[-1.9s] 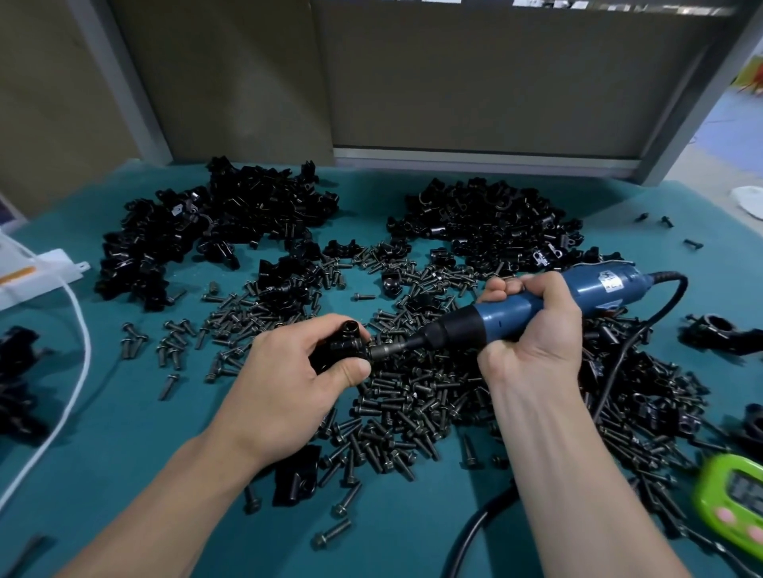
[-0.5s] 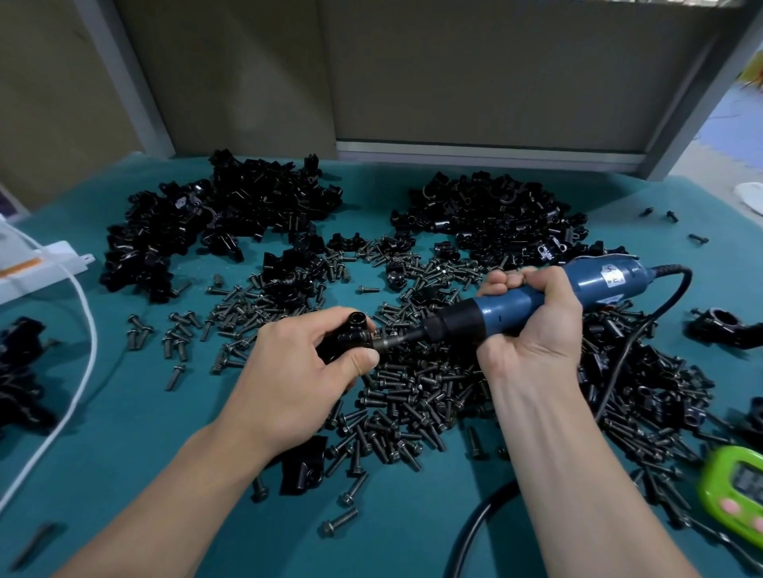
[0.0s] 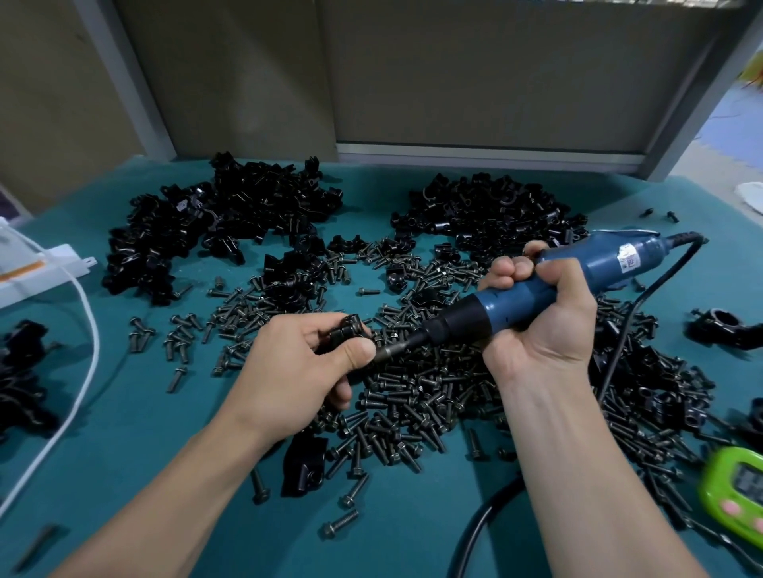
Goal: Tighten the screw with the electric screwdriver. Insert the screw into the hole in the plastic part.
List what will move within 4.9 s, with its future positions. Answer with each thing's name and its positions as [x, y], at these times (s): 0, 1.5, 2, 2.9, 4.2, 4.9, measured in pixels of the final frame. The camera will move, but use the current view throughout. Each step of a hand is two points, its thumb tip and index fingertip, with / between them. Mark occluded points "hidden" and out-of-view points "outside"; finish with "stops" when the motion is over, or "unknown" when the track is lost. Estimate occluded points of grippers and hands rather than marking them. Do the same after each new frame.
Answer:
blue electric screwdriver: [520, 300] [423, 303] stops
black plastic clamp assembly: [346, 340] [337, 308] [314, 298] hidden hidden hidden
black plastic clamp half: hidden hidden hidden hidden [232, 226] [338, 299]
left hand: [363, 342]/[368, 344] [332, 340]/[344, 266] [331, 324]/[341, 292] outside [189, 289]/[202, 258] [339, 307]/[345, 276]
right hand: [516, 266]/[527, 253] [353, 302]/[334, 273] [329, 342]/[299, 267] outside [250, 236]/[230, 226] [339, 326]/[321, 309]

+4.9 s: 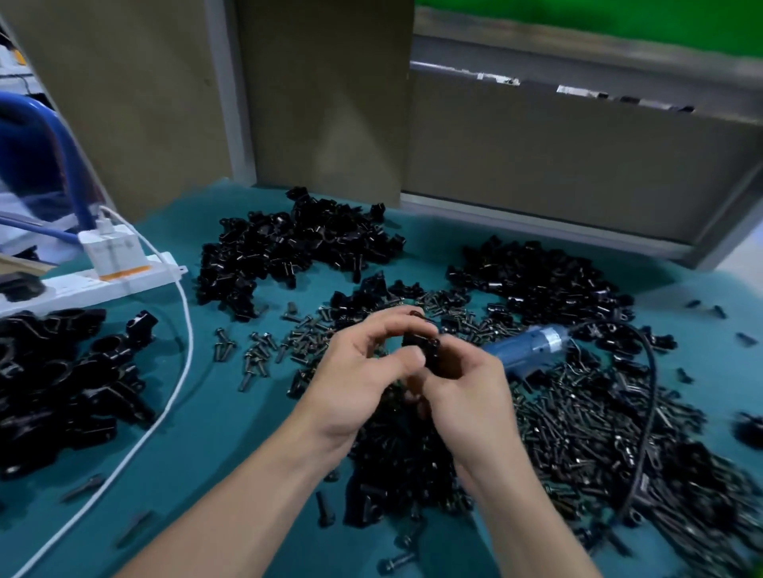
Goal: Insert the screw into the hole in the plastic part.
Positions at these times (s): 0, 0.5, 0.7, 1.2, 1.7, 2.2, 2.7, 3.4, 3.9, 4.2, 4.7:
black plastic clamp half: [420, 350] [406, 348] [349, 315] [366, 325] [377, 333] [386, 347] [379, 354] [373, 370] [380, 354] [381, 357] [404, 374]
black plastic clamp cap: hidden hidden hidden hidden [481, 293] [434, 328] [414, 348] [411, 356] [401, 346] [401, 349] [422, 366]
left hand: [423, 358]/[435, 332] [407, 346]/[427, 345] [343, 311]/[363, 305] [362, 318]/[387, 315] [374, 325]/[394, 326] [412, 348]/[413, 344] [412, 364]/[406, 368] [406, 353]/[394, 374] [395, 392]/[438, 336] [386, 409]/[431, 375] [406, 425]/[459, 346]
right hand: [411, 373]/[402, 356] [423, 366]/[425, 383] [496, 287]/[485, 285] [476, 290]/[474, 268] [478, 292]/[463, 288] [436, 338]/[433, 310] [409, 363]/[407, 335] [421, 351]/[402, 338] [401, 366]/[406, 321] [400, 368]/[405, 325] [415, 397]/[418, 341]

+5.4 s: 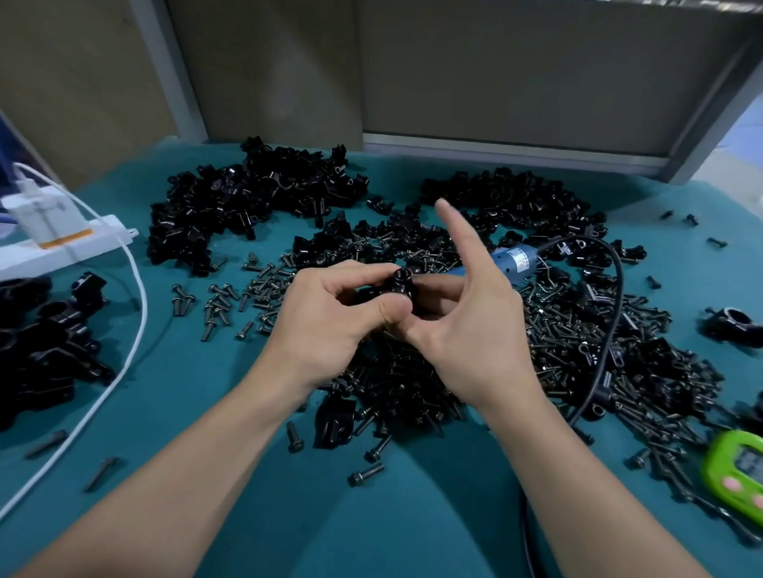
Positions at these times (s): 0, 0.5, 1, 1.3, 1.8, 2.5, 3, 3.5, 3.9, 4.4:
blue electric screwdriver: [501, 266] [501, 266] [501, 266] [501, 266] [501, 266] [501, 266] [501, 266] [501, 266] [501, 266] [448, 291]
black plastic clamp half: [379, 293] [320, 260] [336, 272] [352, 285] [373, 303] [372, 304] [374, 302] [373, 300] [374, 297] [332, 280]
black plastic clamp cap: [401, 286] [334, 253] [347, 275] [364, 285] [393, 299] [394, 298] [393, 296] [392, 292] [394, 290] [346, 274]
dark metal screw: hidden hidden hidden [414, 300] [419, 296] [405, 302] [402, 301] [399, 301] [400, 300] hidden
left hand: [416, 298]/[403, 266] [342, 257]/[320, 232] [347, 262]/[334, 246] [369, 282]/[353, 253] [402, 319]/[399, 283] [401, 318]/[393, 279] [397, 315]/[401, 275] [397, 309]/[388, 271] [399, 309]/[396, 272] [361, 277]/[339, 243]
right hand: [380, 313]/[441, 198] [360, 428]/[343, 403] [385, 332]/[386, 343] [421, 301]/[412, 286] [425, 298]/[430, 286] [400, 292]/[407, 304] [406, 276]/[407, 324] [410, 282]/[415, 320] [406, 290]/[412, 321] [484, 277]/[477, 321]

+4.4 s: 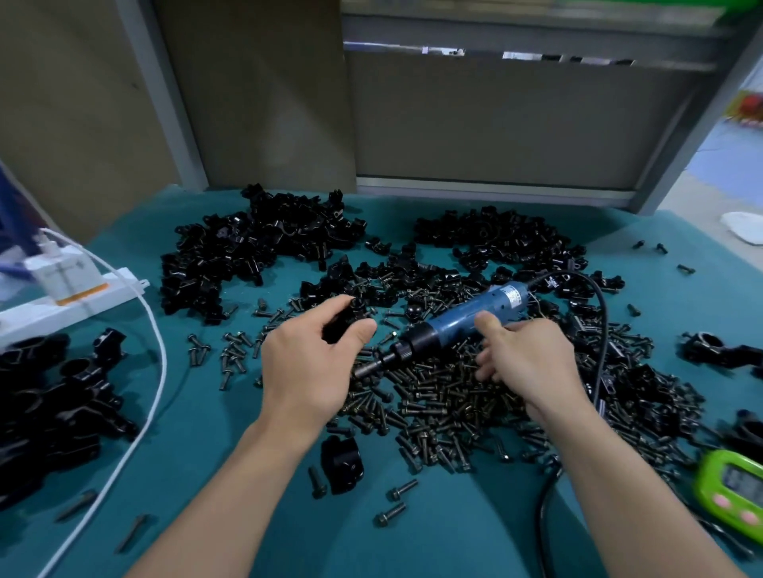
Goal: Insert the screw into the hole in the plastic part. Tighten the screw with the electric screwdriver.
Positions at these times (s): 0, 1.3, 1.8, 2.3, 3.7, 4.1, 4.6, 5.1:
blue electric screwdriver: [451, 327] [529, 325] [535, 329] [529, 327] [526, 327] [526, 326] [530, 324] [522, 323]
black plastic clamp half: [343, 322] [377, 356] [388, 366] [383, 358] [382, 361] [385, 360] [390, 364] [305, 326]
black plastic clamp cap: [356, 316] [394, 351] [404, 360] [394, 352] [398, 355] [397, 354] [395, 355] [321, 313]
dark metal screw: hidden hidden [416, 366] [404, 356] [404, 363] [402, 356] hidden hidden
left hand: [371, 318]/[348, 287] [404, 364]/[392, 328] [415, 374]/[401, 342] [403, 368]/[383, 338] [410, 374]/[396, 340] [411, 365]/[392, 340] [413, 363]/[393, 344] [327, 299]/[333, 313]
right hand: [483, 313]/[479, 354] [517, 279]/[529, 290] [523, 291]/[537, 296] [518, 286]/[534, 294] [515, 287]/[530, 296] [517, 284]/[532, 292] [526, 277]/[533, 284] [530, 294]/[524, 278]

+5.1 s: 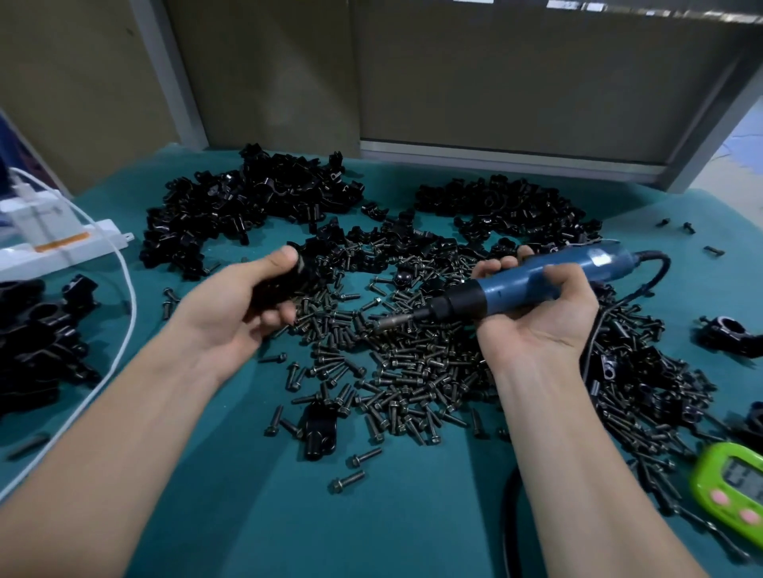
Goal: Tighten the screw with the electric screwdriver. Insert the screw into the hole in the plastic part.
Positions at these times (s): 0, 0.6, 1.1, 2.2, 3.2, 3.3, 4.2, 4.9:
blue electric screwdriver: [508, 290] [453, 294] [471, 281] stops
black plastic clamp half: [277, 284] [308, 293] [310, 287] [340, 295] [359, 311] stops
black plastic clamp cap: [294, 272] [319, 277] [319, 273] [354, 295] [372, 312] stops
left hand: [299, 256]/[309, 273] [329, 280]/[334, 281] [333, 280]/[340, 278] [366, 322]/[367, 291] [388, 349]/[394, 303] [393, 350]/[397, 304] [389, 344]/[392, 301] [387, 339]/[394, 297]
right hand: [523, 261]/[520, 246] [459, 260]/[482, 301] [395, 377]/[382, 379] [414, 318]/[414, 308] [385, 289]/[404, 333] [396, 278]/[409, 341] [399, 295]/[397, 327] [402, 297]/[409, 338]

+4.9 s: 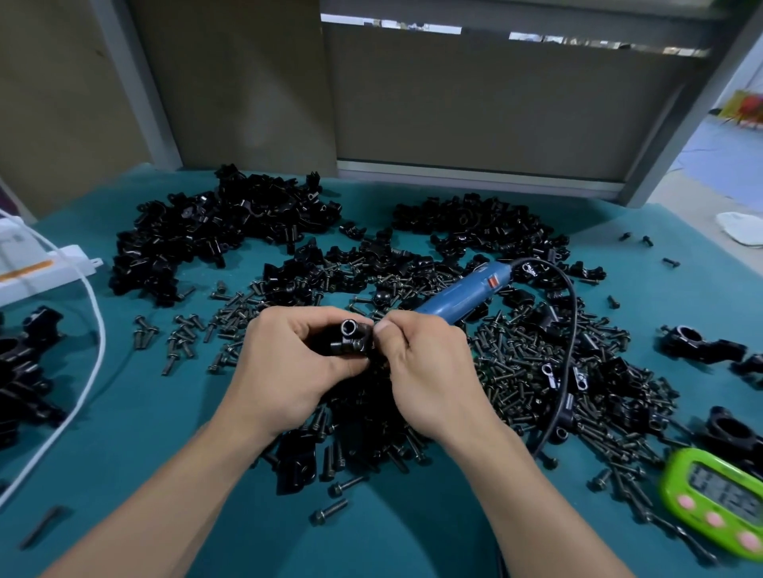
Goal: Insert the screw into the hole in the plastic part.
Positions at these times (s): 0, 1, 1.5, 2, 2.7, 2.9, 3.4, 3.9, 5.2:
blue electric screwdriver: [446, 305] [446, 305] [446, 305] [446, 305] [446, 305] [446, 305] [446, 305] [446, 305] [428, 318]
black plastic clamp half: [342, 338] [354, 330] [344, 340] [347, 343] [352, 344] [352, 344] [353, 343] [351, 341] [318, 314]
black plastic clamp cap: [358, 337] [367, 327] [361, 337] [361, 340] [367, 342] [368, 341] [367, 339] [365, 337] [331, 315]
left hand: [369, 362]/[375, 321] [389, 339]/[379, 339] [378, 355]/[376, 329] [377, 353]/[381, 346] [378, 355]/[387, 345] [384, 353]/[389, 343] [387, 351]/[393, 342] [387, 348]/[395, 337] [331, 295]/[312, 347]
right hand: [382, 319]/[390, 361] [385, 311]/[382, 331] [381, 321]/[382, 359] [377, 341]/[376, 354] [382, 312]/[397, 371] [384, 334]/[384, 353] [379, 325]/[387, 355] [383, 326]/[387, 358] [420, 283]/[447, 310]

